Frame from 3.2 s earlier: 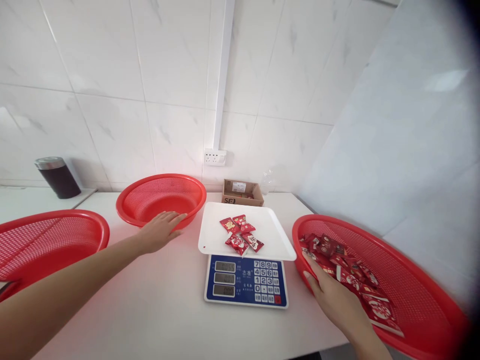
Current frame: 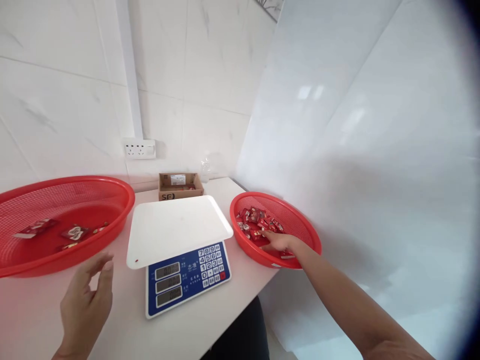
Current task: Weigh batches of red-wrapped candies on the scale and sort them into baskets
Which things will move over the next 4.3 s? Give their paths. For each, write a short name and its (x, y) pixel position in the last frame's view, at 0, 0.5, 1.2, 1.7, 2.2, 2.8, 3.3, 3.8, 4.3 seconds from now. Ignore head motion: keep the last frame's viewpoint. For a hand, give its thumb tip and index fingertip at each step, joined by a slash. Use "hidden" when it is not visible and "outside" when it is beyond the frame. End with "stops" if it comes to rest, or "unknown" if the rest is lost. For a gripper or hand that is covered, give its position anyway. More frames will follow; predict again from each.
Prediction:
handful of red-wrapped candies: hidden hidden (254, 210) (190, 216) (182, 224) (172, 236) stops
red-wrapped candy: hidden hidden hidden hidden hidden hidden hidden (246, 229) (189, 219)
left hand: (109, 264)/(110, 255) (112, 270)/(116, 254) (114, 268)/(116, 262) stops

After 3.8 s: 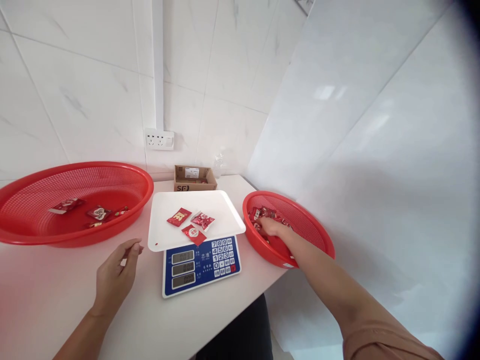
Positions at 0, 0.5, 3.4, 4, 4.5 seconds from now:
red-wrapped candy: (257, 226) (206, 210) (190, 221) stops
red-wrapped candy: hidden hidden (268, 231) (233, 218) (202, 232)
right hand: (254, 217)/(255, 218) (203, 216)/(203, 203) (267, 237)/(263, 241) (243, 216)/(235, 209) (207, 233)/(201, 234)

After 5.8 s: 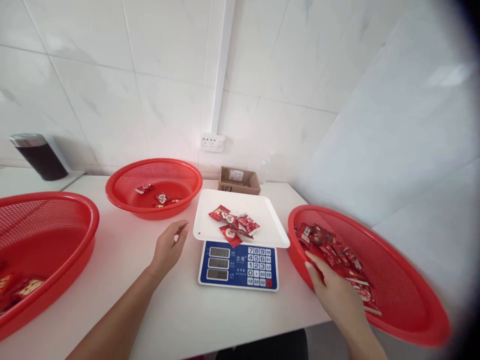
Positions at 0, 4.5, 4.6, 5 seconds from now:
red plastic mesh basket: (365, 273) (359, 257) stops
right hand: (311, 263)/(307, 254) (314, 266)/(313, 263) stops

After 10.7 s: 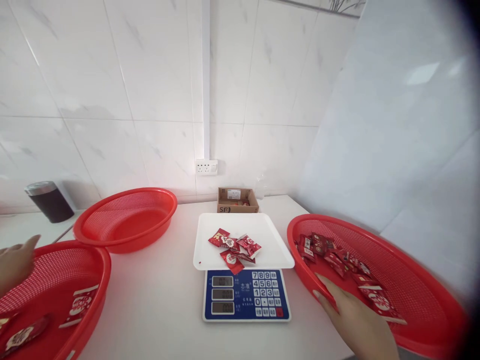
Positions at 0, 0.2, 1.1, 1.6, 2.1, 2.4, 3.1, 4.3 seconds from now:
red plastic mesh basket: (127, 219) (127, 219) (127, 219) (127, 219) (139, 230) (146, 237) (144, 246) (144, 246)
right hand: (321, 288)/(318, 278) (321, 288)/(319, 278) (296, 293)/(289, 281) (292, 302)/(290, 295) (295, 299)/(293, 293) stops

